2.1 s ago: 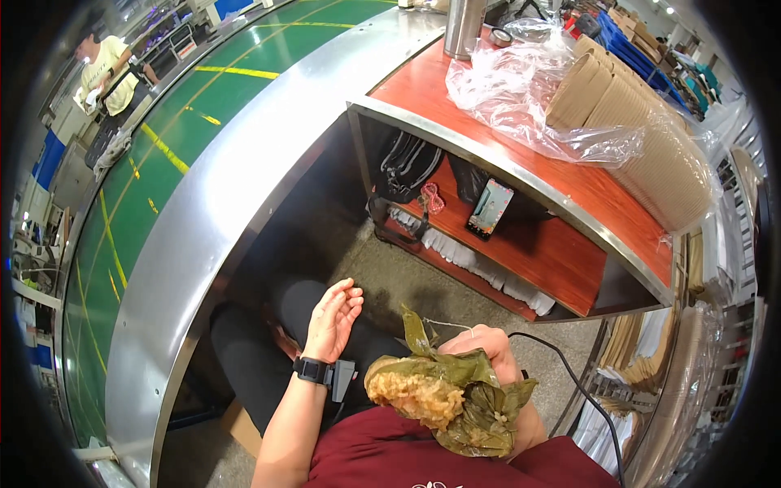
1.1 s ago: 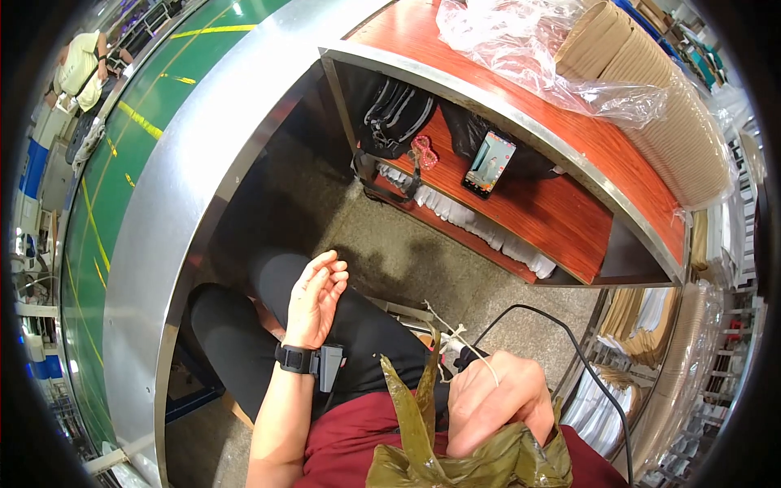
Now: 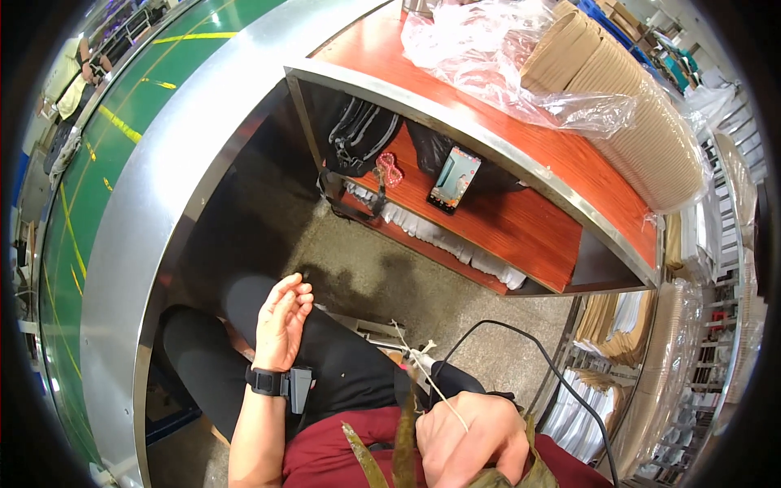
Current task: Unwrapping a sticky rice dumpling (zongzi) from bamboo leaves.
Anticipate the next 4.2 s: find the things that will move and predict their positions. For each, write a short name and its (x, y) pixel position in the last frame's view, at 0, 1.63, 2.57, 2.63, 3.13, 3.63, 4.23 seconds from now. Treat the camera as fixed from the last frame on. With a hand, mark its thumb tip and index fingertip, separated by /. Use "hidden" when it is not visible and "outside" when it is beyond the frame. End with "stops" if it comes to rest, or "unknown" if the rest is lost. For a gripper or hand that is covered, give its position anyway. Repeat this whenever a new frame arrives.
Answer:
sticky rice dumpling in bamboo leaves: (488, 478) (456, 487) (428, 437) (421, 429) (427, 383) (431, 350) (434, 342)
left hand: (290, 293)/(297, 277) (290, 304)/(296, 288) (294, 307)/(299, 291) (291, 309)/(296, 292) (289, 309)/(295, 293) (290, 312)/(296, 296) (285, 318)/(284, 297)
right hand: outside (480, 482)/(411, 477) (464, 415)/(420, 397) (459, 402)/(417, 382) (465, 357)/(425, 337) (443, 350)/(407, 323) (474, 340)/(410, 322)

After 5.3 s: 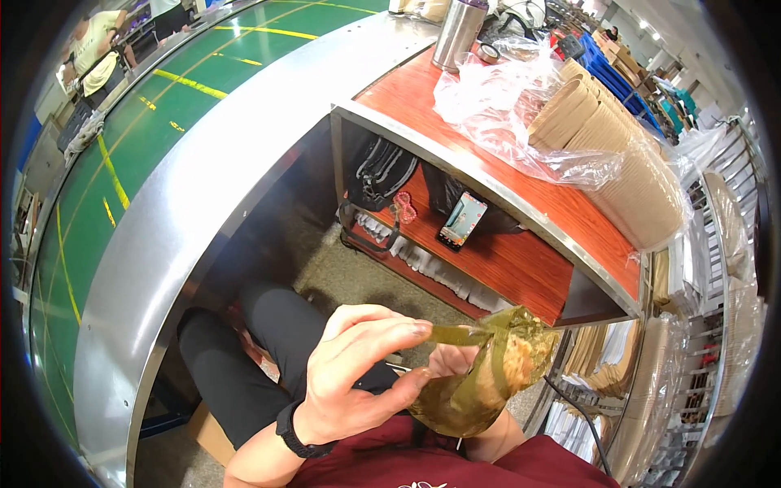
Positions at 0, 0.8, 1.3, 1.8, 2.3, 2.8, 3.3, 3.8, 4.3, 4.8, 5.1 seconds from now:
sticky rice dumpling in bamboo leaves: (491, 368) (471, 411) (468, 415) (452, 407) (447, 414) (448, 421) (454, 422) (466, 407) (483, 402) (501, 367) (491, 358)
left hand: (416, 369)/(415, 325) (408, 379)/(417, 350) (415, 360)/(424, 328) (384, 396)/(406, 353) (400, 394)/(427, 368) (399, 399)/(418, 379) (395, 412)/(424, 385) (405, 415)/(421, 386) (436, 440)/(467, 380) (472, 479)/(522, 450) (492, 471)/(519, 464)
right hand: (488, 353)/(475, 372) (469, 389)/(444, 387) (473, 386)/(452, 386) (459, 394)/(438, 376) (430, 398)/(410, 388) (431, 406)/(412, 398) (436, 406)/(413, 399) (480, 368)/(441, 357) (495, 360)/(452, 350) (475, 341)/(434, 333) (478, 347)/(447, 344)

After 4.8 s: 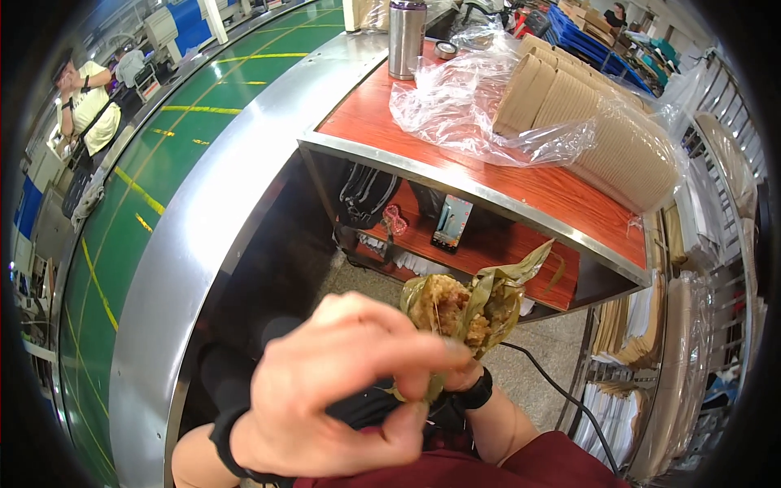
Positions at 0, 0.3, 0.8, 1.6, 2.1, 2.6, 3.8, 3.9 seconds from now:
sticky rice dumpling in bamboo leaves: (458, 315) (452, 311) (453, 301) (451, 352) (439, 367) (482, 376) (465, 353) (465, 353)
left hand: (399, 407)/(439, 360) (458, 427)/(483, 414) (412, 411)/(433, 399) (367, 362)/(351, 308) (379, 362)/(378, 317) (386, 347)/(389, 320) (385, 367)/(392, 355) (384, 368)/(392, 357)
right hand: (451, 311)/(409, 307) (454, 315)/(420, 314) (475, 322)/(441, 324) (476, 340)/(434, 319) (483, 341)/(425, 327) (476, 356)/(456, 367) (457, 327)/(430, 336) (457, 329)/(430, 337)

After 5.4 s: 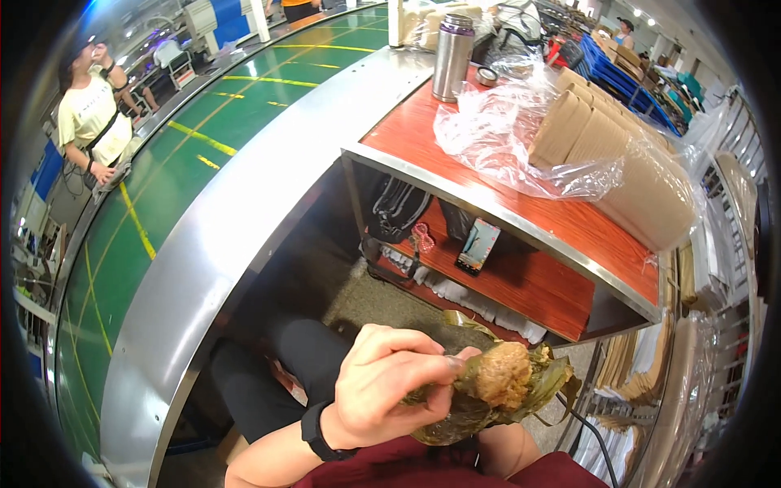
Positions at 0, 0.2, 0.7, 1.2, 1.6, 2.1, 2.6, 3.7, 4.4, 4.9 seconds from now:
sticky rice dumpling in bamboo leaves: (498, 383) (482, 378) (481, 391) (481, 398) (481, 395) (491, 394) (483, 401) (463, 414) (474, 422) (480, 437)
left hand: (431, 375)/(448, 364) (417, 381)/(431, 374) (412, 393)/(419, 379) (356, 355)/(356, 325) (372, 338)/(380, 325) (370, 338)/(378, 327) (366, 342)/(372, 331) (361, 347)/(367, 337) (365, 349)/(371, 336) (363, 353)/(369, 341)
right hand: (483, 370)/(463, 356) (473, 362)/(451, 352) (481, 369)/(462, 357) (480, 370)/(460, 371) (475, 365)/(463, 369) (490, 376)/(485, 386) (485, 376)/(464, 375) (477, 378)/(442, 379) (445, 392)/(453, 400) (491, 428)/(481, 427)

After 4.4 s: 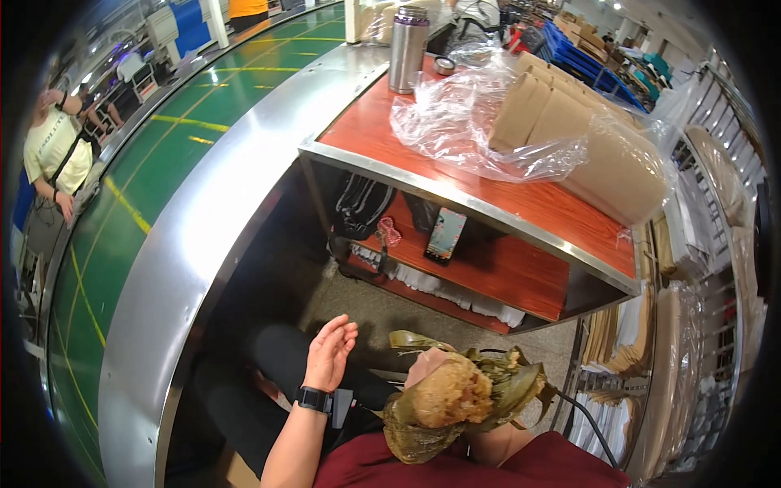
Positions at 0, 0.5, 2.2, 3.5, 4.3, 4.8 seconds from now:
sticky rice dumpling in bamboo leaves: (456, 398) (458, 402) (461, 426) (461, 428) (469, 416) (467, 393)
left hand: (340, 330)/(346, 318) (338, 334)/(344, 323) (331, 345)/(336, 332) (334, 346)/(339, 333) (323, 348)/(324, 325) (401, 413)/(389, 385)
right hand: (423, 370)/(433, 377) (468, 390)/(459, 393) (455, 398)/(453, 400) (466, 410)/(452, 418) (475, 381)/(466, 393) (440, 369)/(417, 366)

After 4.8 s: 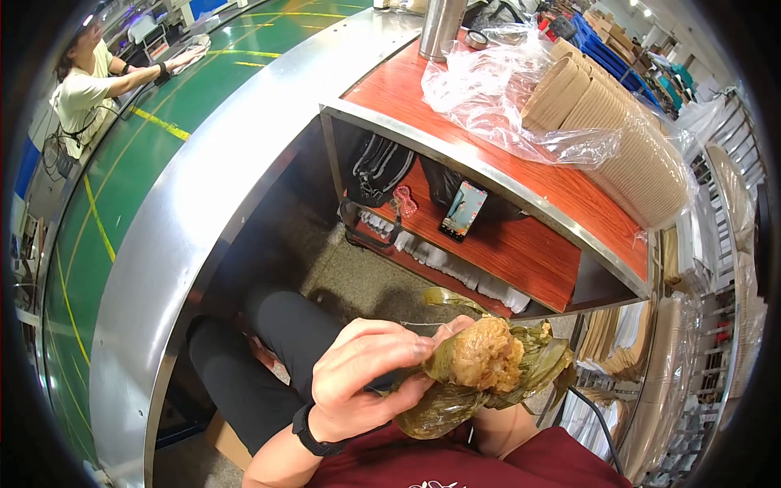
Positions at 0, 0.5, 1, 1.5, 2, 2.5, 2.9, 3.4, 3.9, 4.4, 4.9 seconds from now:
sticky rice dumpling in bamboo leaves: (488, 364) (475, 348) (460, 340) (450, 355) (452, 373) (488, 366) (480, 373) (464, 403) (477, 416) (482, 405) (481, 409)
left hand: (428, 376)/(427, 344) (409, 356)/(412, 337) (400, 346)/(400, 326) (394, 349)/(393, 320) (395, 360)/(400, 341) (412, 373)/(431, 358) (414, 386)/(420, 354) (408, 404)/(408, 382) (426, 447)/(430, 428) (454, 463)/(452, 444) (442, 447)/(453, 433)
right hand: (458, 337)/(435, 330) (481, 308)/(459, 305) (469, 305)/(449, 294) (474, 343)/(458, 322) (473, 358)/(457, 349) (484, 343)/(472, 348) (478, 348)/(469, 345) (475, 388)/(447, 381) (505, 419)/(471, 417) (510, 405)/(491, 424) (511, 410)/(470, 415)

